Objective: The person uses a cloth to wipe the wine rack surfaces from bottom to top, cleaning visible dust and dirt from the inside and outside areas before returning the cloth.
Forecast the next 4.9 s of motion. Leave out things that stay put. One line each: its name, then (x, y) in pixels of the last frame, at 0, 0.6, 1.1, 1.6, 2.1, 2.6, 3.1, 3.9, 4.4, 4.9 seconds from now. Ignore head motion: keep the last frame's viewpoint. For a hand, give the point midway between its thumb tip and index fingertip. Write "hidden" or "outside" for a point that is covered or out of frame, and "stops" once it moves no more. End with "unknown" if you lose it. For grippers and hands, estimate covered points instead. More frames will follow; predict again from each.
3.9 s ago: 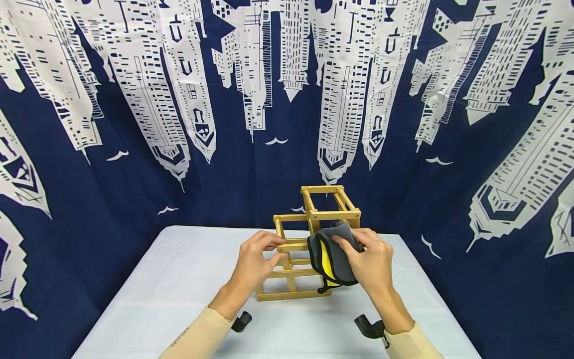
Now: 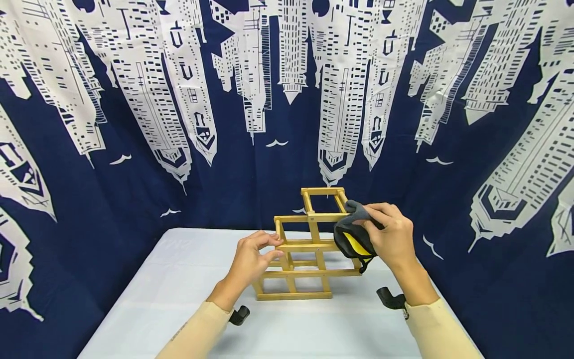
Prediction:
wooden wine rack: (309, 246) (310, 246) (310, 247) (305, 251) (304, 251) (301, 251) stops
gray and yellow cloth: (354, 234) (376, 253) (389, 270) (386, 278) (379, 283) (374, 285) (372, 288) (364, 292) (351, 287) (333, 289)
left hand: (289, 250) (307, 249) (307, 248) (288, 246) (305, 256) (318, 256) (292, 252) (289, 260) (298, 267) (289, 265)
right hand: (364, 214) (392, 234) (404, 252) (399, 259) (393, 263) (386, 264) (383, 269) (376, 273) (365, 269) (345, 272)

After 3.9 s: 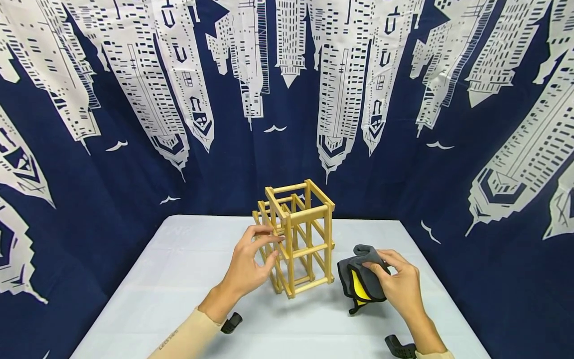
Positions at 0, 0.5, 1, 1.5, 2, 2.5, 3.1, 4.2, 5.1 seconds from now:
gray and yellow cloth: (361, 277) (348, 273) (330, 275) (289, 293) (284, 296) (317, 290) (287, 291) (281, 272) (287, 271)
left hand: (287, 247) (296, 254) (287, 252) (285, 251) (284, 250) (285, 250) (285, 250) (276, 242) (275, 242)
right hand: (374, 259) (362, 255) (342, 258) (288, 291) (288, 298) (320, 292) (290, 292) (285, 261) (293, 259)

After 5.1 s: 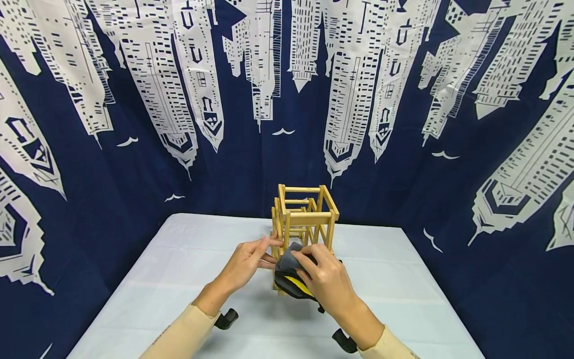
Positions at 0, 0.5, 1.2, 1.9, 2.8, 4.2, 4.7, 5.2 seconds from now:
gray and yellow cloth: (295, 272) (312, 268) (307, 269) (331, 297) (335, 230) (331, 233) (326, 237) (320, 234)
left hand: (283, 243) (295, 252) stops
right hand: (301, 260) (314, 258) (309, 260) (334, 289) (343, 211) (341, 213) (333, 217) (323, 216)

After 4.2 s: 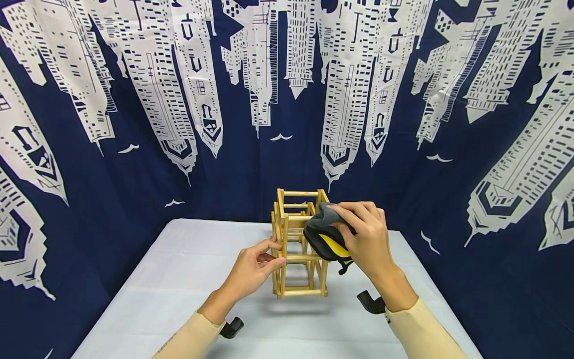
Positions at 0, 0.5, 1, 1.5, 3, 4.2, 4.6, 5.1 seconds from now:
gray and yellow cloth: (327, 234) (323, 238) (317, 235) (300, 231) (341, 229) (356, 270) (358, 273) (357, 277)
left hand: (291, 257) (291, 257) (290, 258) (291, 256) (286, 251) (316, 252) (311, 252) (287, 248)
right hand: (336, 215) (329, 219) (320, 218) (297, 218) (352, 214) (367, 250) (367, 254) (364, 258)

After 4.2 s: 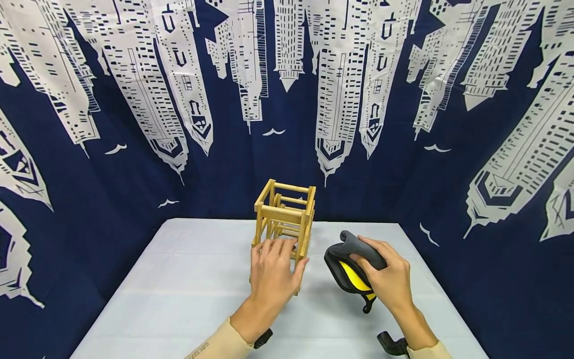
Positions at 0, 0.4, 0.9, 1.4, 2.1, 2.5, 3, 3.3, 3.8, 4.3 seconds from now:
gray and yellow cloth: (352, 267) (354, 270) (352, 274) (349, 276) (315, 293) (276, 288) (266, 302) (268, 303) (279, 299) (325, 294)
left hand: (309, 250) (304, 251) (280, 247) (264, 242) (254, 238) stops
right hand: (362, 247) (363, 251) (360, 255) (355, 256) (316, 278) (283, 287) (272, 305) (273, 306) (286, 302) (333, 294)

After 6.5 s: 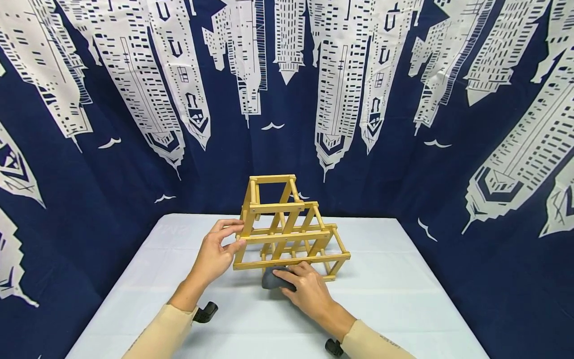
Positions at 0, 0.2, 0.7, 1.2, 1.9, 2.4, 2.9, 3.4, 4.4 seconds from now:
gray and yellow cloth: (278, 280) (275, 283) (278, 279) (320, 279) (311, 283) (314, 282) (319, 279) (343, 283) (342, 280)
right hand: (283, 281) (280, 284) (283, 281) (323, 278) (315, 280) (317, 274) (324, 278) (347, 278) (347, 271)

